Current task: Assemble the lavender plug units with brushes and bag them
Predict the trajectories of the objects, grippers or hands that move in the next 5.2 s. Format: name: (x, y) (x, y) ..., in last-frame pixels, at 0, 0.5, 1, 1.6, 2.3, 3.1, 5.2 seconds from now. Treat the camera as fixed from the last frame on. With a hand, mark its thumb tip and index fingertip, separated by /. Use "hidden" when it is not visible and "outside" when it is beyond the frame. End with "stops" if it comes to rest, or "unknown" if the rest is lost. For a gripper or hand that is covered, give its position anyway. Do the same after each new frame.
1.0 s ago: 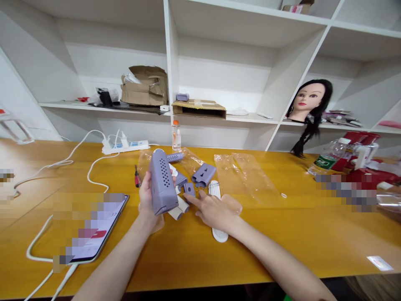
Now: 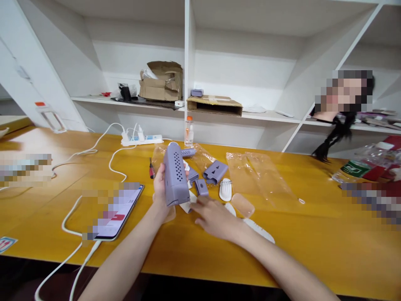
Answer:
lavender plug unit with white brush: (176, 175) (182, 184) (194, 193) (206, 211) (205, 210) (201, 209) hidden
translucent pink cap: (170, 216) (164, 226) (224, 221) (231, 177) (226, 179) (217, 181) hidden
left hand: (164, 163)/(180, 159) (171, 166)/(186, 165) (189, 175)/(194, 171) (213, 200)/(216, 189) (214, 202)/(216, 186) (213, 207)/(216, 182) unknown
right hand: (199, 218)/(191, 210) (173, 231)/(168, 217) (243, 226)/(221, 214) (230, 190)/(224, 171) (229, 188)/(224, 171) (225, 191)/(218, 173) (258, 187)/(253, 183)

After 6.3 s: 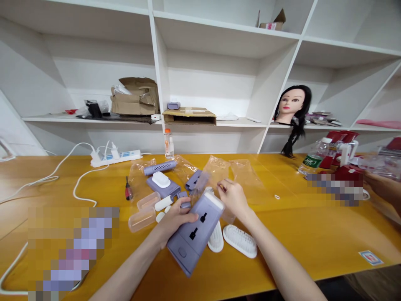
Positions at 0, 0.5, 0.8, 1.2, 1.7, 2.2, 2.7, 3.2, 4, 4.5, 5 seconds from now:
lavender plug unit with white brush: (196, 232) (193, 224) (197, 215) (203, 211) (203, 191) (194, 181) (198, 185) (238, 165) (233, 183) stops
translucent pink cap: (214, 201) (203, 189) (205, 182) (212, 182) (206, 164) (196, 156) (206, 164) (235, 150) (227, 171) stops
clear plastic bag: (215, 176) (210, 170) (210, 163) (211, 171) (202, 184) (191, 192) (194, 207) (239, 185) (240, 195) stops
clear plastic bag: (247, 179) (247, 179) (247, 179) (247, 179) (247, 179) (247, 179) (247, 179) (247, 179) (247, 179) (247, 179) (250, 169)
left hand: (200, 214)/(192, 199) (196, 207)/(195, 195) (193, 204)/(194, 194) (197, 205)/(194, 188) (202, 217)/(186, 179) (190, 205)/(186, 186) (191, 208)/(183, 199) (194, 221)/(202, 209) (184, 206)/(190, 202) (170, 189)/(173, 189) (173, 191)/(175, 191)
right hand: (220, 186)/(218, 190) (208, 205)/(204, 202) (226, 179)/(225, 169) (208, 190)/(209, 185) (201, 201)/(202, 192) (190, 220)/(190, 201) (200, 200)/(197, 197) (243, 168)/(238, 168) (238, 184)/(234, 183) (241, 183)/(242, 181) (253, 176)/(251, 171)

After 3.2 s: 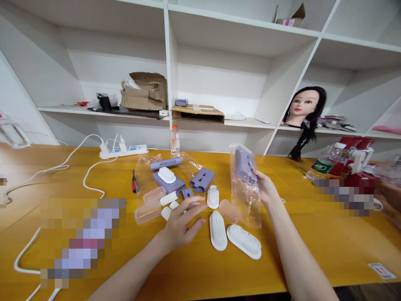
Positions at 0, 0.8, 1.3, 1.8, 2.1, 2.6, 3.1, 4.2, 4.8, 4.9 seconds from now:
lavender plug unit with white brush: (245, 166) (238, 183) (238, 186) (239, 185) (239, 185) (238, 186) (233, 180) (238, 181) stops
translucent pink cap: (242, 150) (233, 171) (234, 173) (234, 172) (234, 172) (234, 174) (227, 170) stops
clear plastic bag: (246, 186) (245, 196) (244, 199) (245, 199) (245, 199) (245, 199) (241, 192) (250, 192) stops
clear plastic bag: (256, 181) (256, 181) (256, 181) (258, 170) stops
lavender base cap with spring: (187, 194) (187, 194) (187, 194) (187, 194) (187, 194) (187, 194) (187, 194) (190, 199) (201, 198) (203, 199)
left hand: (200, 218)/(209, 207) (191, 203)/(197, 200) (177, 186)/(180, 185) (180, 187)/(182, 188) (182, 189)/(185, 190) (183, 191)/(186, 191) (182, 189)/(185, 190) (193, 204)/(192, 183) (199, 196)/(197, 189) (204, 200)/(202, 195)
right hand: (251, 169)/(245, 169) (243, 185)/(239, 184) (246, 184)/(247, 182) (259, 178)/(258, 173) (256, 187)/(259, 185) (241, 183)/(246, 176) (235, 190)/(235, 178) (220, 187)/(214, 177) (203, 206)/(201, 187) (205, 209)/(201, 189)

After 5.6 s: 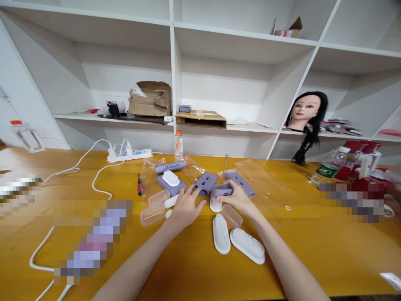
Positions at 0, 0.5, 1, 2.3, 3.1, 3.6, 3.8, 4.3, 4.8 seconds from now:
lavender base cap with spring: (222, 191) (227, 188) (230, 184) (219, 208) (212, 211) (211, 209) stops
lavender hollow plug housing: (205, 182) (204, 186) (202, 174) (168, 173) (187, 180) (192, 183) (192, 184) (191, 183) (196, 185)
left hand: (203, 200)/(203, 189) (211, 196)/(205, 183) (198, 176)/(194, 170) (168, 174)/(171, 170) (187, 183)/(184, 176) (192, 185)/(193, 180) (192, 186)/(195, 183) (191, 186)/(191, 180) (197, 188)/(195, 182)
right hand: (218, 199)/(223, 188) (222, 195)/(228, 186) (224, 190)/(229, 177) (220, 218)/(217, 205) (209, 219)/(210, 208) (208, 217)/(209, 205) (208, 215)/(209, 204) (209, 216)/(210, 205) (212, 214)/(210, 199)

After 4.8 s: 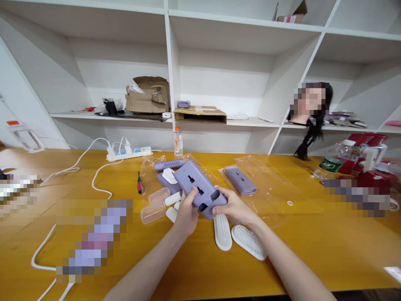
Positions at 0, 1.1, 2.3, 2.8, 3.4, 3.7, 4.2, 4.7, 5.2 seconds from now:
lavender base cap with spring: (214, 205) (215, 207) (211, 199) (210, 206) (211, 209) (211, 211) (211, 204) (205, 207) (207, 204)
lavender hollow plug housing: (195, 183) (197, 186) (189, 183) (185, 191) (186, 196) (185, 198) (187, 191) (193, 180) (188, 182)
left hand: (196, 185)/(194, 180) (202, 192)/(195, 182) (192, 186)/(194, 180) (182, 189)/(188, 175) (185, 198)/(192, 182) (185, 199)/(190, 182) (186, 192)/(191, 177) unknown
right hand: (212, 212)/(210, 196) (210, 215)/(208, 192) (202, 214)/(214, 184) (199, 225)/(210, 189) (197, 226)/(211, 193) (197, 229)/(211, 194) (199, 220)/(210, 190) (218, 191)/(197, 211) (196, 225)/(213, 183)

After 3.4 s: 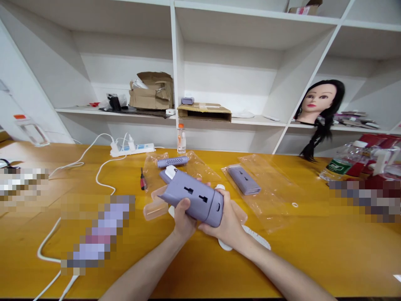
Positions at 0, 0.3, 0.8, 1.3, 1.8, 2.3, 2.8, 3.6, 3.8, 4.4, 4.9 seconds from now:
lavender base cap with spring: (215, 209) (215, 211) (216, 203) (209, 207) (210, 204) (215, 205) (217, 204) (217, 207) (216, 205) (225, 204) (213, 211)
lavender hollow plug housing: (189, 195) (189, 197) (190, 190) (197, 179) (192, 180) (195, 185) (194, 186) (193, 189) (193, 191) (198, 183) (190, 195)
right hand: (200, 225)/(215, 192) (200, 228)/(215, 193) (202, 219)/(214, 189) (222, 190)/(200, 210) (199, 224)/(217, 183) (204, 218)/(219, 187) (207, 217)/(219, 185) (208, 220)/(220, 186) (208, 220)/(217, 187) (211, 218)/(224, 182) (201, 229)/(213, 189)

